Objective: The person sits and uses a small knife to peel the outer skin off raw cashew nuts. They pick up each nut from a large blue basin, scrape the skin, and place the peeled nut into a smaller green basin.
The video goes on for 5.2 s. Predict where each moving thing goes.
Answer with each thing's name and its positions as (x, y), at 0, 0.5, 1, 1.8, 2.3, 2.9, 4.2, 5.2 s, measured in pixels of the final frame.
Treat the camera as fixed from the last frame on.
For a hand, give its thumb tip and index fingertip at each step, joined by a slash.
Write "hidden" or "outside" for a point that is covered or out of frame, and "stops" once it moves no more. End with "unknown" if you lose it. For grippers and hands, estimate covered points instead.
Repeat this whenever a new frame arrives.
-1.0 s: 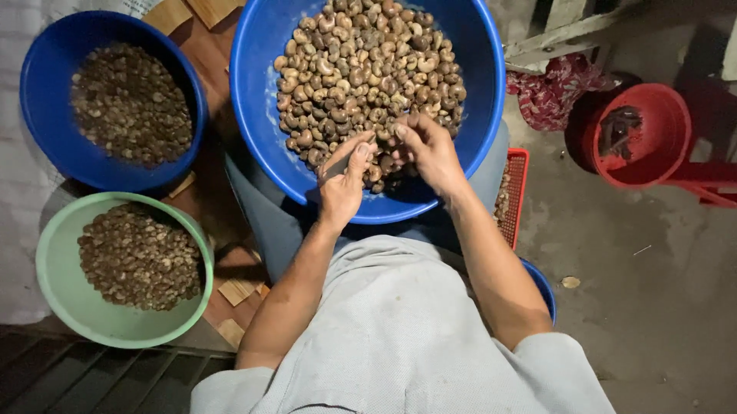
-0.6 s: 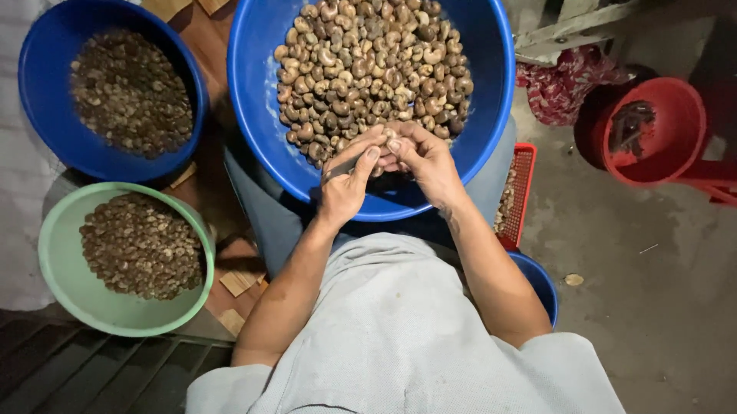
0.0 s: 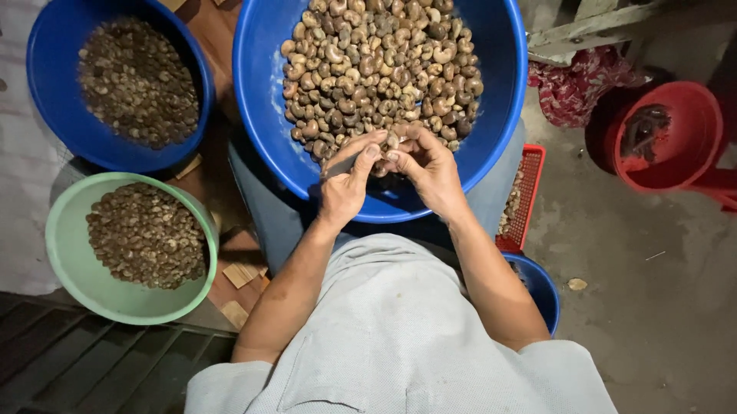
raw cashew nut: (390, 141) (392, 143) (389, 140) (398, 137) (394, 140) (400, 137) (413, 131) hidden
left hand: (373, 148)/(385, 138) (379, 147)/(390, 136) (370, 145)/(384, 134) (384, 152)/(392, 137) (373, 147)/(383, 131) (389, 153)/(397, 140) (380, 148)/(394, 135) (383, 148)/(389, 138)
right hand: (392, 154)/(395, 131) (392, 151)/(393, 129) (393, 149)/(394, 131) (408, 142)/(397, 123) (401, 148)/(394, 127) (408, 139)/(390, 141) (429, 137)/(414, 120) (533, 185)/(546, 167)

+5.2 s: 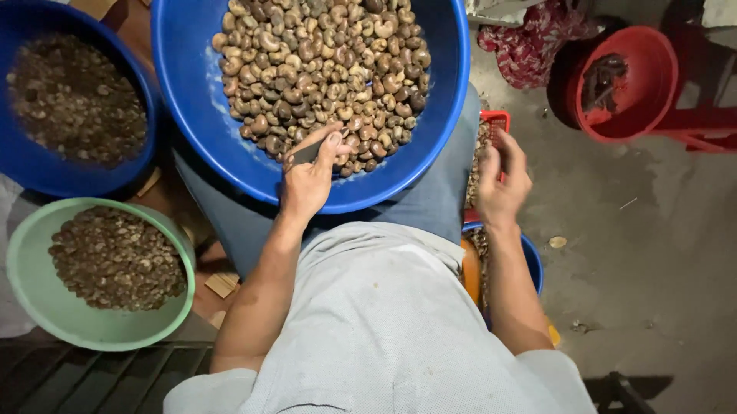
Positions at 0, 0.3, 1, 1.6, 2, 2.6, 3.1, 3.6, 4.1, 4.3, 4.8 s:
small dark-bladed knife: (307, 153) (295, 149) (296, 156) (293, 157) (292, 159) (293, 160) (298, 163) (296, 160) stops
left hand: (333, 136)/(340, 125) (321, 130)/(329, 119) (319, 132)/(330, 114) (323, 133)/(331, 119) (325, 135)/(332, 122) (325, 136)/(333, 120) (331, 139)/(338, 122) (327, 137)/(337, 122) stops
right hand: (491, 151)/(500, 131) (359, 134)/(351, 110) (350, 121)/(339, 113) (348, 131)/(342, 120) (350, 127)/(342, 116) (354, 122)/(350, 115) (359, 117)/(344, 112) (359, 113)/(345, 105) (352, 125)/(343, 103) (350, 127)/(344, 105) (348, 130)/(345, 112)

